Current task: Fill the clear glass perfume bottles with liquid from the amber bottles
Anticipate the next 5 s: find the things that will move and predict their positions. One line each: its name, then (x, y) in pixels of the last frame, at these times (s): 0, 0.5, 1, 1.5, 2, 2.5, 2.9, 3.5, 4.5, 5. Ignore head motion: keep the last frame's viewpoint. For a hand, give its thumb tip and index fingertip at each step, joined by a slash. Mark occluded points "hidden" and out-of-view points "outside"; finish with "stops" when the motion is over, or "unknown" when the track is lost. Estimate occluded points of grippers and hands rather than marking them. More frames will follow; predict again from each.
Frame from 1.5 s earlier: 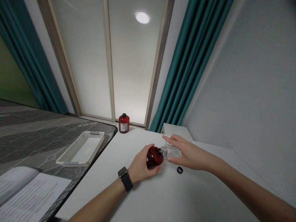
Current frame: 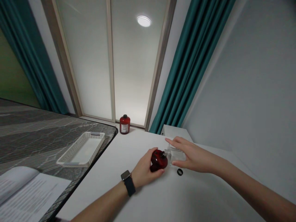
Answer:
right hand: (172, 163)/(164, 139) (172, 163)/(164, 139) (173, 163)/(165, 140) (173, 164)/(165, 139) (175, 164)/(169, 143) (175, 165)/(171, 149) stops

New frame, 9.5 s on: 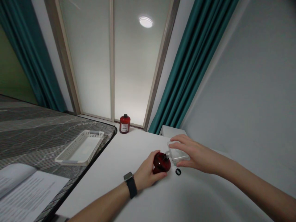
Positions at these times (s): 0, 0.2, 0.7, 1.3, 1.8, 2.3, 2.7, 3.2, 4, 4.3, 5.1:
open amber bottle: (162, 163) (162, 164) (162, 163) (161, 165) (161, 166) (161, 167) (160, 167) (159, 167) (163, 169) stops
clear square glass perfume bottle: (179, 153) (178, 153) (178, 151) (178, 153) (178, 155) (179, 158) (179, 158) (176, 154) (171, 150) (170, 146) (167, 139)
left hand: (165, 175)/(160, 151) (165, 176)/(160, 151) (165, 174)/(160, 151) (165, 176)/(160, 152) (165, 178)/(161, 152) (164, 179)/(161, 153) (163, 179)/(161, 153) (162, 178)/(160, 153) (167, 179)/(163, 157) (155, 148)/(157, 147) (163, 133)/(163, 132)
right hand: (176, 166)/(167, 150) (176, 166)/(168, 150) (175, 164)/(167, 148) (175, 166)/(167, 149) (174, 167)/(168, 149) (175, 167)/(170, 149) (177, 164)/(174, 146) (175, 155)/(177, 142) (173, 150)/(181, 144) (170, 146)/(176, 138) (173, 140)/(171, 131)

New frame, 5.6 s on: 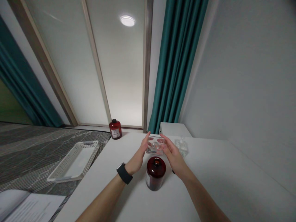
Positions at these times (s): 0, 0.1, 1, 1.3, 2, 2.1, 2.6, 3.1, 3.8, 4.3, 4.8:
left hand: (146, 142)/(149, 132) (148, 144)/(149, 133) (150, 150)/(150, 135) (151, 153)/(151, 136) (152, 155)/(152, 137) stops
right hand: (162, 144)/(159, 135) (162, 144)/(160, 136) (164, 146)/(164, 138) (163, 150)/(164, 142) (164, 154)/(165, 141) stops

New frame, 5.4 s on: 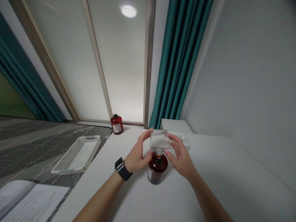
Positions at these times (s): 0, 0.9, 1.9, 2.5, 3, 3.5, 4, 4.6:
left hand: (153, 151)/(150, 131) (152, 152)/(152, 136) stops

